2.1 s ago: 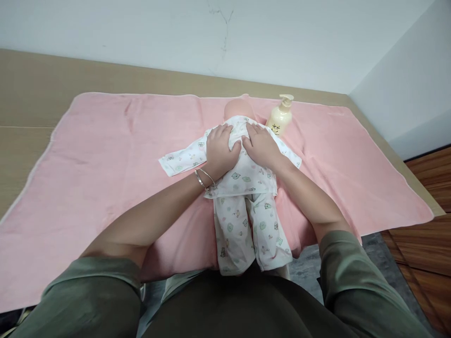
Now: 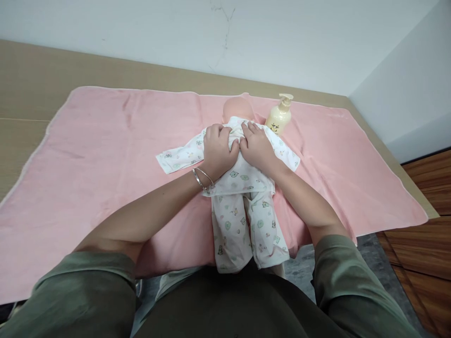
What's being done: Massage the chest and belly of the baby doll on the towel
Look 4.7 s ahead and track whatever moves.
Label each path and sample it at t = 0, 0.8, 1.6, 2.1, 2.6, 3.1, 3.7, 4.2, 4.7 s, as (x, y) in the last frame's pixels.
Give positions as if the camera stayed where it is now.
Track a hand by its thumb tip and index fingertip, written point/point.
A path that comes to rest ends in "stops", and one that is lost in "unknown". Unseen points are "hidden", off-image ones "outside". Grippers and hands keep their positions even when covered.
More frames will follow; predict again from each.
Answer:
left hand: (234, 141)/(233, 133) (235, 141)/(235, 129) (233, 141)/(236, 126) (232, 140)/(234, 126) (239, 134)/(241, 123) (261, 78)/(272, 85) (235, 104)/(262, 99) (229, 150)/(274, 131) (243, 154)/(265, 138)
right hand: (243, 139)/(241, 124) (243, 137)/(241, 129) (241, 136)/(234, 121) (240, 137)/(231, 129) (261, 117)/(253, 100) (276, 108)/(273, 93) (207, 166)/(222, 101) (189, 239)/(186, 174) (196, 206)/(197, 159)

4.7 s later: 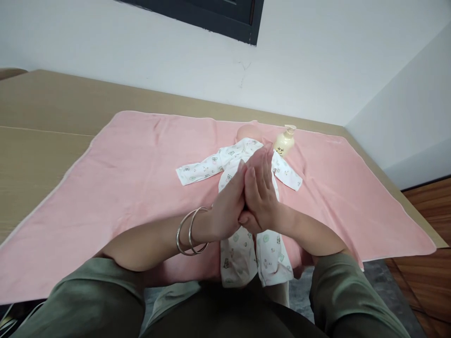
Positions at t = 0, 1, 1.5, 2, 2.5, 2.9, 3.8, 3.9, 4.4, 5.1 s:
left hand: (260, 170)/(275, 159) (243, 154)/(245, 146) (243, 155)/(245, 147) (248, 159)/(245, 148) (247, 157)/(244, 147) (247, 156)/(244, 146) (245, 157)/(243, 147) (245, 157)/(244, 147) (245, 157)/(245, 147) (247, 157)/(247, 149)
right hand: (214, 213)/(218, 173) (248, 160)/(240, 148) (252, 154)/(253, 144) (253, 156)/(253, 154) (253, 156)/(252, 153) (252, 160)/(255, 161) (252, 155)/(255, 145) stops

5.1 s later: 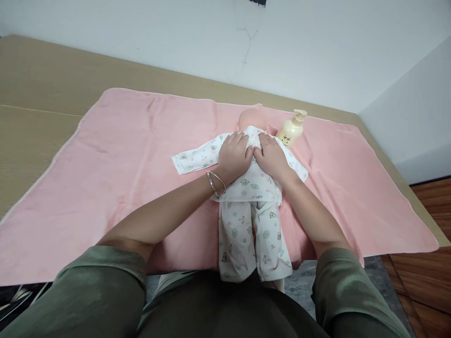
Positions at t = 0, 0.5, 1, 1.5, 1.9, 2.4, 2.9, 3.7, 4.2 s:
right hand: (256, 147)/(258, 135) (255, 146)/(257, 135) (256, 146)/(256, 139) (258, 148)/(260, 152) (257, 145)/(258, 137) (257, 145)/(259, 136) (255, 146)/(258, 136) (259, 149)/(256, 151) (258, 149)/(256, 147)

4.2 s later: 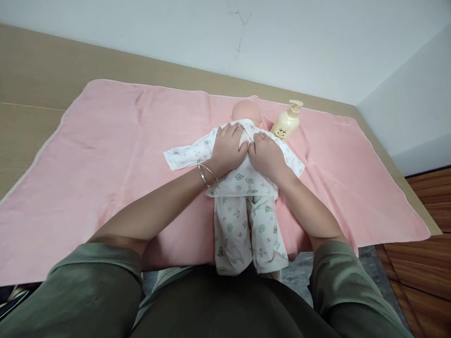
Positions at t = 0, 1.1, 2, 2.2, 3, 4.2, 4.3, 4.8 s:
right hand: (252, 142)/(250, 141) (252, 143)/(250, 139) (250, 137)/(251, 128) (251, 137)/(250, 128) (250, 137)/(251, 128) (250, 138)/(254, 128) (249, 137)/(253, 131) (250, 139)/(255, 136)

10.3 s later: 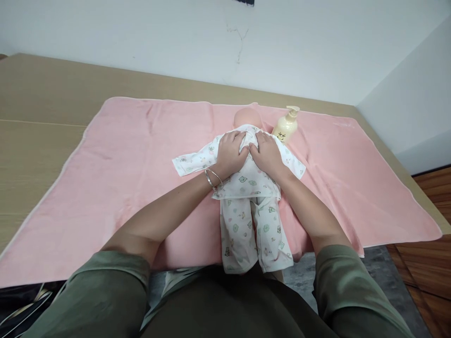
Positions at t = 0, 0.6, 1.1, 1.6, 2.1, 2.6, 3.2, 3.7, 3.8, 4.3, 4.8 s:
right hand: (251, 143)/(253, 135) (251, 144)/(253, 136) (251, 147)/(253, 137) (251, 146)/(258, 138) (251, 146)/(257, 137) (251, 146)/(255, 134) (254, 147)/(253, 143) (252, 151)/(253, 142) (250, 155)/(246, 147) (250, 152)/(252, 140) (253, 148)/(252, 136)

